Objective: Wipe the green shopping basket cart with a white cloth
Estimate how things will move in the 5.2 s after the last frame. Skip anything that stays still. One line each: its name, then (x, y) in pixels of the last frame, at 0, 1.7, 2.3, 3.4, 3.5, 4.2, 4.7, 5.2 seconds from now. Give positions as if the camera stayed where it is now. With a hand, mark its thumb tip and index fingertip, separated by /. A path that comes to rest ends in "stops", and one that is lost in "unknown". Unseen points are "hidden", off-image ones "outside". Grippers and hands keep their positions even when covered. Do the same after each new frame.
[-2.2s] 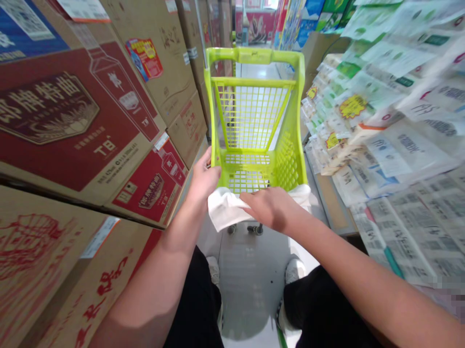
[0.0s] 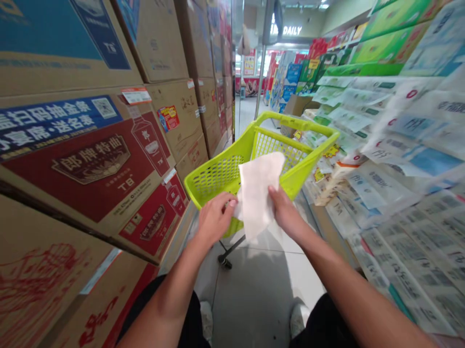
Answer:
green shopping cart: (260, 174) (315, 193) (313, 197) (300, 196) (299, 193) (294, 189) (296, 186) (297, 187)
white cloth: (259, 191) (261, 222) (248, 225) (260, 218) (262, 222) (266, 225) (270, 222) (273, 222)
left hand: (233, 199)/(234, 204) (231, 197)/(224, 211) (225, 199)/(230, 193) (226, 204)/(227, 191) (230, 206)/(231, 192) (232, 200)/(236, 199) (238, 202)/(241, 202) (241, 205)/(242, 205)
right hand: (267, 186)/(253, 177) (276, 186)/(270, 177) (249, 209)/(248, 193) (289, 187)/(290, 167) (283, 187)/(286, 168) (239, 220)/(250, 216) (244, 221)/(250, 214) (245, 219)/(250, 215)

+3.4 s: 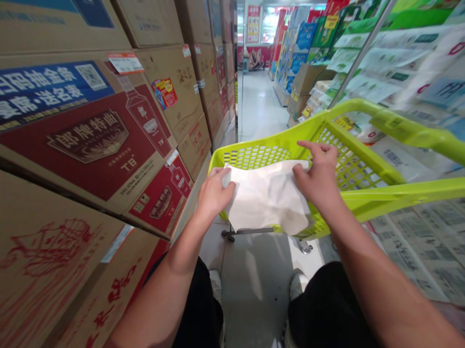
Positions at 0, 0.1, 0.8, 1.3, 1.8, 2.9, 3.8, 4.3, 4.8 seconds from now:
green shopping cart: (309, 174) (307, 172) (303, 167) (306, 163) (306, 165) (303, 165) (306, 166) (301, 165) (300, 165)
white cloth: (266, 197) (267, 201) (271, 204) (276, 201) (279, 201) (279, 201) (308, 199) (300, 200) (293, 201)
left hand: (231, 184)/(232, 171) (234, 186)/(235, 172) (237, 179)/(241, 178) (243, 181)/(246, 182) (246, 184)/(247, 184) unknown
right hand: (297, 165)/(299, 144) (291, 165)/(295, 144) (245, 199)/(255, 196) (249, 200)/(255, 193) (250, 198)/(255, 194) (241, 194)/(254, 196) (258, 188)/(268, 195) (249, 189)/(266, 193) (256, 192)/(277, 197)

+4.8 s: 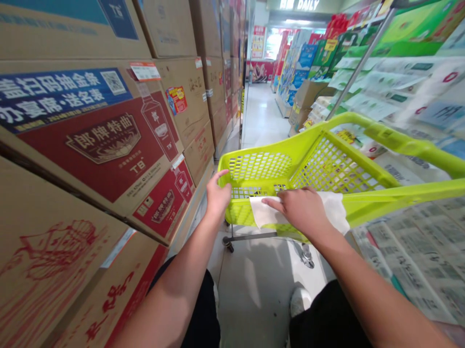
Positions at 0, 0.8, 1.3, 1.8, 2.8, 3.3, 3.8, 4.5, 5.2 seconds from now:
white cloth: (302, 211) (292, 212) (274, 215) (291, 208) (272, 210) (309, 205) (305, 202) (306, 203) (273, 210)
left hand: (227, 186)/(228, 171) (223, 191)/(225, 184) (232, 193)/(234, 185) (224, 185)/(224, 173) (222, 190)/(221, 174) (221, 193)/(220, 179) (218, 192)/(217, 181) (218, 194)/(219, 182) (218, 192)/(212, 186)
right hand: (265, 200)/(284, 206) (265, 204)/(281, 202) (243, 206)/(252, 205) (264, 199)/(281, 198) (252, 203)/(262, 201) (282, 189)/(294, 198) (273, 188)/(284, 195) (277, 188)/(284, 196) (248, 202)/(256, 204)

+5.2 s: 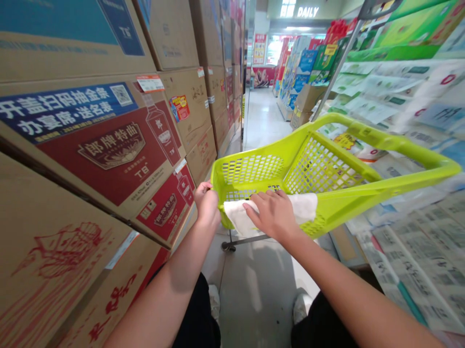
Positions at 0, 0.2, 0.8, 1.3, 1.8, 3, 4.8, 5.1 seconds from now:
green shopping cart: (302, 176) (300, 174) (293, 172) stops
white cloth: (270, 213) (276, 208) (289, 204) (286, 204) (277, 205) (292, 201) (265, 208) (272, 207)
right hand: (245, 205)/(254, 207) (259, 199)/(268, 202) (247, 194)/(256, 204) (249, 200)/(257, 203) (279, 188)/(281, 191) (271, 193)/(276, 196) (254, 204)/(262, 199) (272, 200)/(281, 195)

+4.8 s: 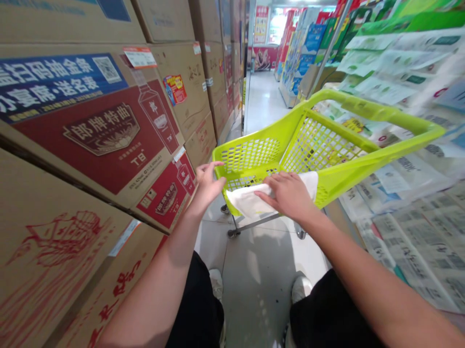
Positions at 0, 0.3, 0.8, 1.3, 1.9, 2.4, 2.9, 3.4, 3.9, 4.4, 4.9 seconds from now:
green shopping cart: (299, 155) (300, 156) (301, 157) (301, 155) (302, 157) (305, 157) (309, 157) (302, 158) stops
white cloth: (269, 196) (277, 195) (263, 200) (267, 202) (262, 200) (286, 199) (270, 201) (277, 196) (285, 196) (289, 190) (288, 194)
right hand: (257, 192)/(266, 187) (277, 188)/(286, 183) (245, 200)/(251, 195) (269, 193)/(278, 188) (262, 192)/(271, 190) (285, 190)/(291, 185) (273, 194)/(279, 191) (264, 194)/(272, 190) (260, 196)/(264, 190) (274, 186)/(285, 185) (271, 190)/(279, 187)

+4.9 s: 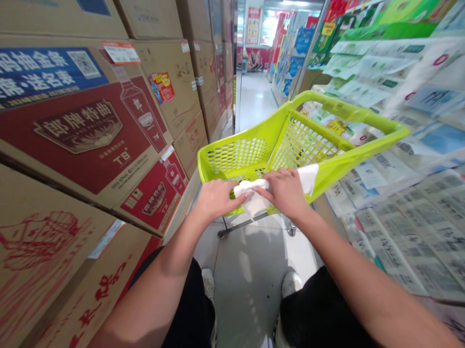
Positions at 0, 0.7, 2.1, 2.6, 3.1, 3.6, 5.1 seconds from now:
white cloth: (272, 190) (289, 186) (277, 188) (295, 183) (313, 177) (322, 172) (307, 178)
left hand: (250, 193)/(236, 192) (242, 186)/(233, 189) (236, 181)/(234, 183) (240, 183)/(237, 187) (239, 184)/(235, 189) (237, 181)/(234, 187) (245, 191)/(238, 194)
right hand: (257, 187)/(264, 184) (263, 184)/(279, 179) (272, 172)/(277, 180) (269, 175)/(273, 184) (282, 170)/(284, 179) (294, 164)/(294, 172) (281, 169)/(284, 180)

